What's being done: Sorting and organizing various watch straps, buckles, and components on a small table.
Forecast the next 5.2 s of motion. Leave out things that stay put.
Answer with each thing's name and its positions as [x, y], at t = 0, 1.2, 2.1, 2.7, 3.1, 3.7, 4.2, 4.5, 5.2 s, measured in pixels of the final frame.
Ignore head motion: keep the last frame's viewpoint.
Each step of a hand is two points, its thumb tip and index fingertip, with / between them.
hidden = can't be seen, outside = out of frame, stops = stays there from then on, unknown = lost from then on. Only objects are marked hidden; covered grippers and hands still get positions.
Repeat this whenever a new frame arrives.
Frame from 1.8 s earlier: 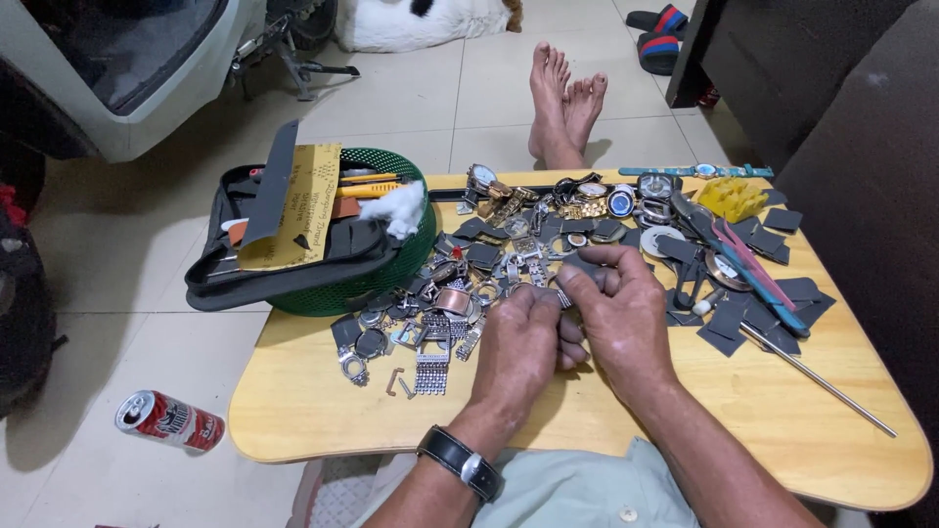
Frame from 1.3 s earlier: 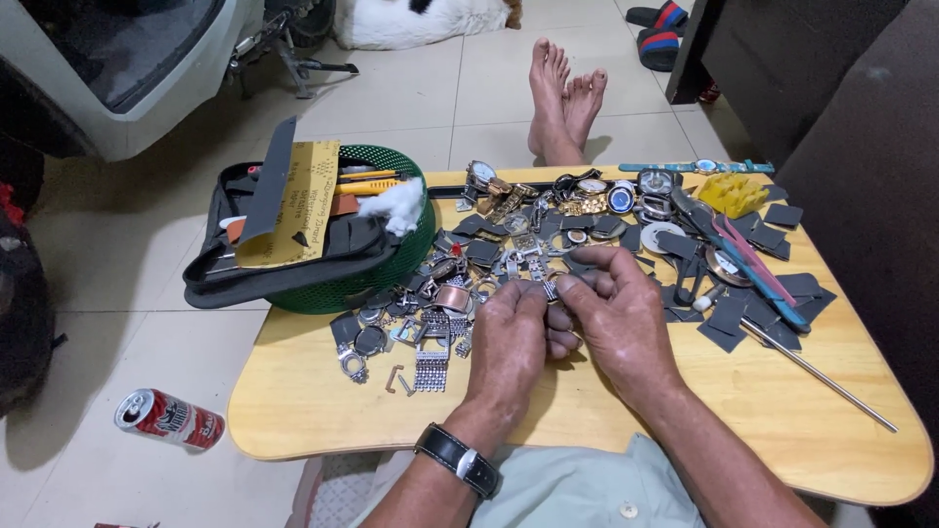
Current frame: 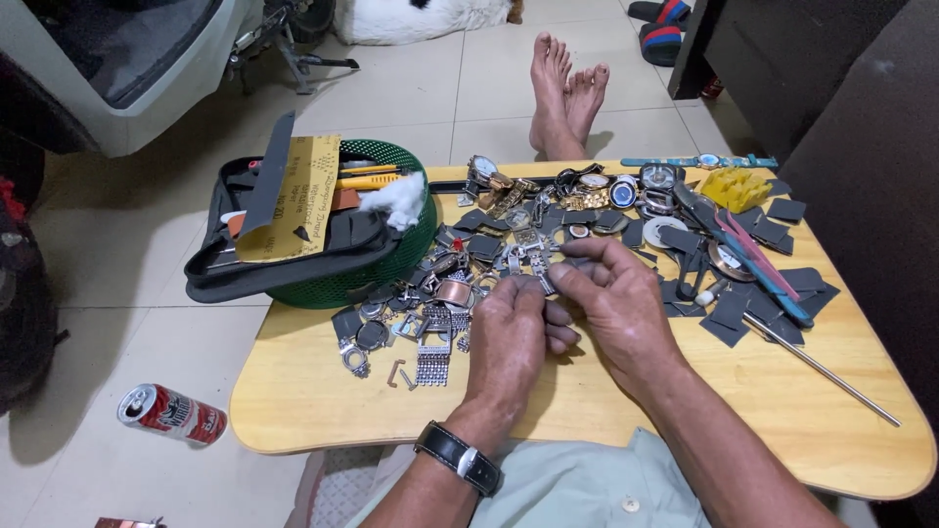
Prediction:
silver metal link watch band: [546, 285] [555, 289] [562, 296] [563, 289] [570, 294] [570, 293] [561, 289] stops
small dark gray sandpaper piece: [577, 264] [560, 288] [565, 291] [576, 263] [588, 265] [586, 265] [583, 261] [568, 272] [584, 268]
left hand: [531, 288]/[553, 297] [533, 289]/[552, 285] [541, 290]/[562, 293] [554, 299]/[569, 291] [558, 303]/[576, 301] [558, 300]/[574, 295] [550, 294]/[565, 288] [541, 294]/[560, 286] [546, 298]/[567, 299]
right hand: [553, 270]/[562, 248] [564, 276]/[578, 254] [553, 272]/[557, 256] [573, 262]/[584, 248] [570, 263]/[583, 245] [568, 261]/[580, 246] [566, 274]/[581, 245] [557, 281]/[567, 250] [551, 277]/[575, 249]

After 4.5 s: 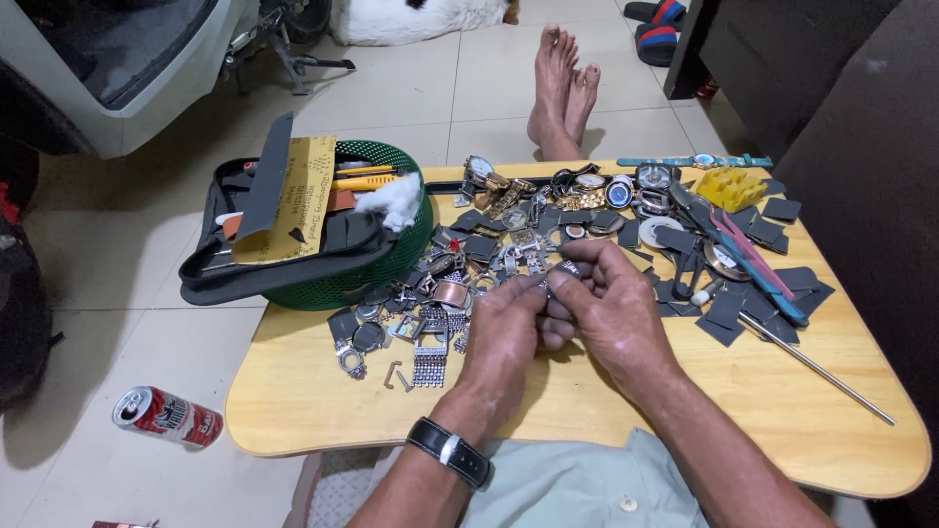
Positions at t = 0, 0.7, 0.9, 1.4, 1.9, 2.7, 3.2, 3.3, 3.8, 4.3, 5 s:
small dark gray sandpaper piece: [565, 271] [581, 267] [585, 265] [592, 275] [590, 272] [575, 261] [584, 261] [590, 261] [579, 263] [577, 266] [570, 284]
left hand: [538, 294]/[558, 285] [543, 297]/[564, 299] [546, 299]/[564, 293] [551, 302]/[572, 298] [545, 296]/[566, 291] [543, 282]/[556, 268] [557, 295]/[571, 295] [554, 293]/[569, 294] [552, 280]/[571, 292] [584, 288]/[584, 309] [570, 301]/[578, 298]
right hand: [554, 280]/[564, 250] [548, 276]/[572, 248] [569, 269]/[575, 248] [561, 269]/[568, 258] [569, 267]/[578, 257] [565, 264]/[584, 250] [567, 261]/[586, 243] [574, 259]/[584, 247] [562, 265]/[581, 249] [579, 254]/[579, 253] [563, 268]/[566, 257]

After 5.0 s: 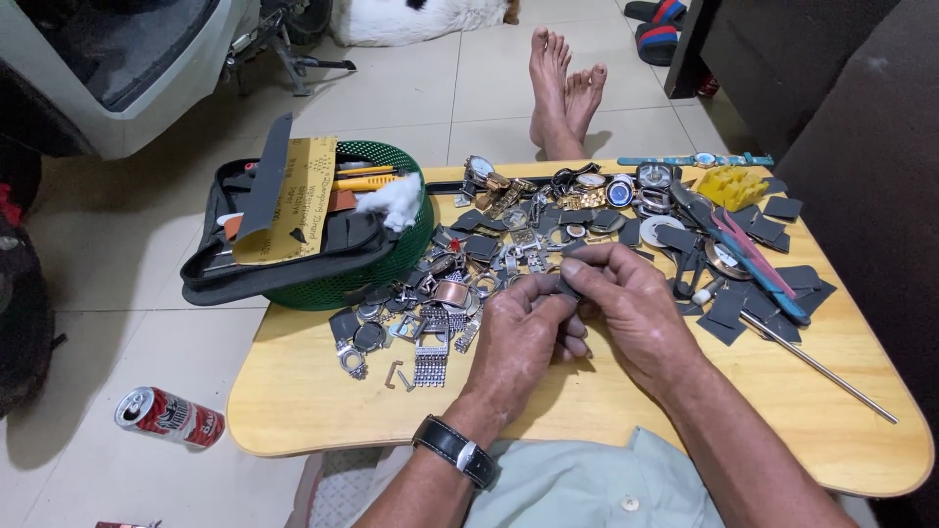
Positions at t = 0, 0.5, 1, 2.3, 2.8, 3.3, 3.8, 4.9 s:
small dark gray sandpaper piece: [569, 283] [576, 255] [576, 263] [583, 270] [575, 256] [584, 271] [579, 261] [570, 281]
left hand: [570, 300]/[577, 296] [575, 308]/[583, 298] [562, 301]/[571, 289] [542, 289]/[556, 292] [562, 309]/[573, 297] [559, 304]/[570, 295] [560, 312]/[578, 295] [558, 293]/[567, 283]
right hand: [562, 267]/[566, 256] [578, 265]/[592, 249] [573, 273]/[581, 257] [565, 272]/[581, 248] [558, 274]/[579, 263] [556, 280]/[572, 257] [574, 267]/[587, 253] [570, 263]/[580, 257]

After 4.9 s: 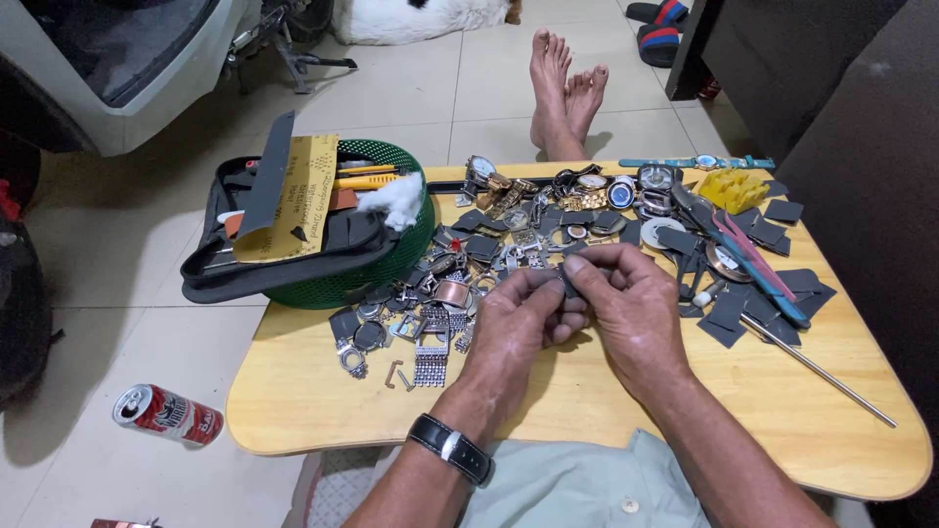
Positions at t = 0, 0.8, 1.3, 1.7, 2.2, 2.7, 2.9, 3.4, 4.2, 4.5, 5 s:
silver metal link watch band: [565, 289] [555, 275] [566, 308] [568, 305] [574, 291] [578, 291] [577, 292] [585, 293] [568, 299] [577, 299] [583, 306]
small dark gray sandpaper piece: [571, 279] [569, 274] [577, 261] [585, 262] [596, 263] [579, 256] stops
left hand: [559, 291]/[568, 281] [550, 290]/[548, 267] [562, 295]/[546, 270] [561, 294]/[540, 265] [562, 296]/[545, 266] [567, 298]/[549, 268] [570, 294]/[547, 268] [560, 301]/[551, 266] [551, 302]/[575, 283] [559, 306]/[582, 285] [569, 308]/[583, 290]
right hand: [571, 261]/[581, 255] [572, 262]/[589, 256] [565, 273]/[583, 255] [574, 271]/[591, 249] [580, 266]/[585, 252] [593, 268]/[599, 249] [581, 285]/[591, 255] [638, 252]/[646, 242] [647, 261]/[655, 236] [622, 280]/[627, 261] [631, 280]/[625, 266]

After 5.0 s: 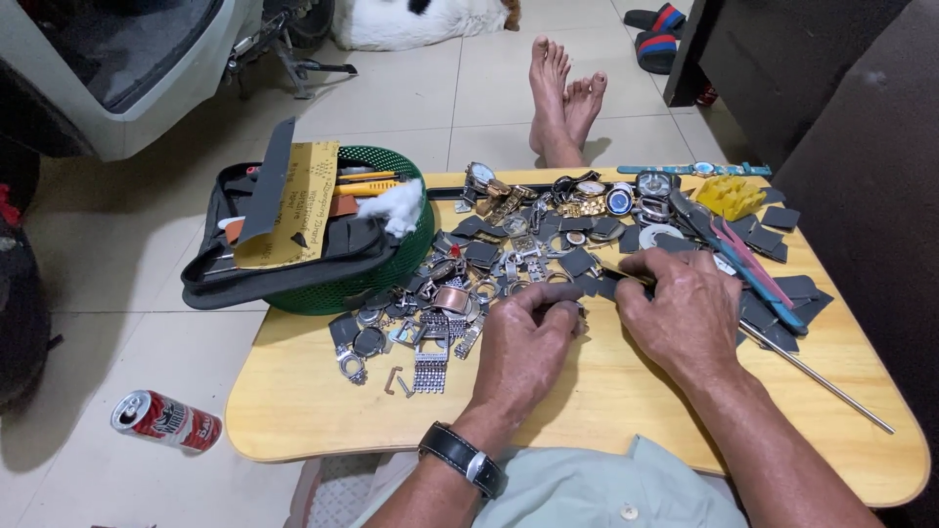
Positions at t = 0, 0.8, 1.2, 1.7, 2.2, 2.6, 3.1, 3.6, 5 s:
silver metal link watch band: [581, 311] hidden hidden hidden hidden hidden hidden hidden [563, 301]
gray sandpaper piece with tan backing: [606, 282] [584, 272] [594, 284] [576, 292] [577, 301] [578, 308] [579, 310] [576, 316] [583, 287]
left hand: [567, 313]/[581, 295] [560, 288]/[558, 293] [571, 282]/[567, 297] [565, 304]/[561, 301] [562, 311]/[568, 298] [568, 311]/[569, 296] [566, 314]/[564, 289] [563, 320]/[568, 295] [547, 292]/[558, 285]
right hand: [628, 285]/[622, 271] [604, 297]/[619, 246] [601, 284]/[610, 252] [577, 306]/[580, 283] [577, 309]/[571, 288] [586, 314]/[568, 287] [579, 293]/[574, 300] [577, 302]/[574, 313] [597, 283]/[590, 280]

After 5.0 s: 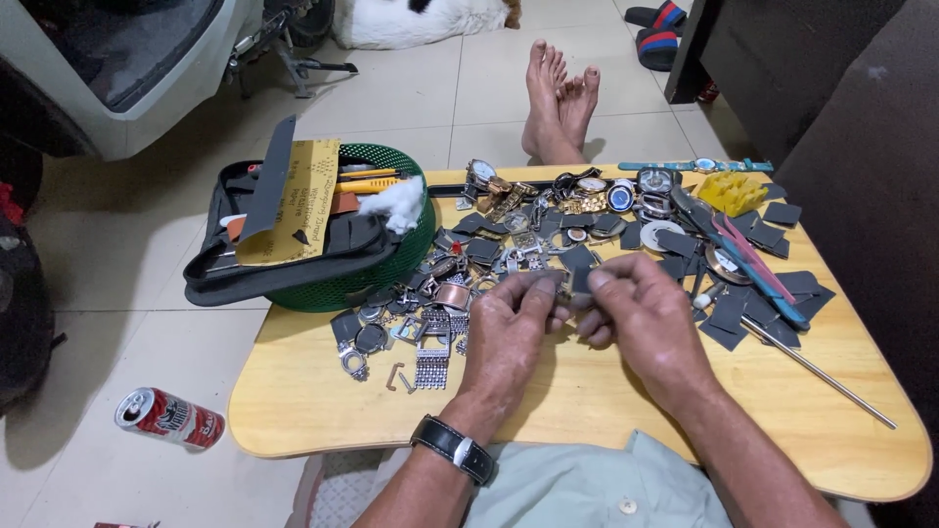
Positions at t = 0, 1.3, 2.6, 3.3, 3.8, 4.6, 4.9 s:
silver metal link watch band: [563, 295] [577, 330] [561, 291] [565, 295] [568, 301] stops
gray sandpaper piece with tan backing: [582, 280] [568, 290] [578, 282] [583, 275] [577, 275] [558, 287] [568, 275]
left hand: [547, 285]/[558, 278] [563, 323]/[573, 307] [553, 299]/[561, 287] [556, 302]/[567, 300] [553, 299]/[572, 301] [550, 298]/[571, 300] [557, 301]/[576, 301]
right hand: [597, 277]/[590, 274] [579, 281]/[573, 267] [569, 274]/[582, 266] [565, 279]/[579, 261] [567, 279]/[586, 258] [561, 281]/[570, 268] [557, 273]/[567, 261]

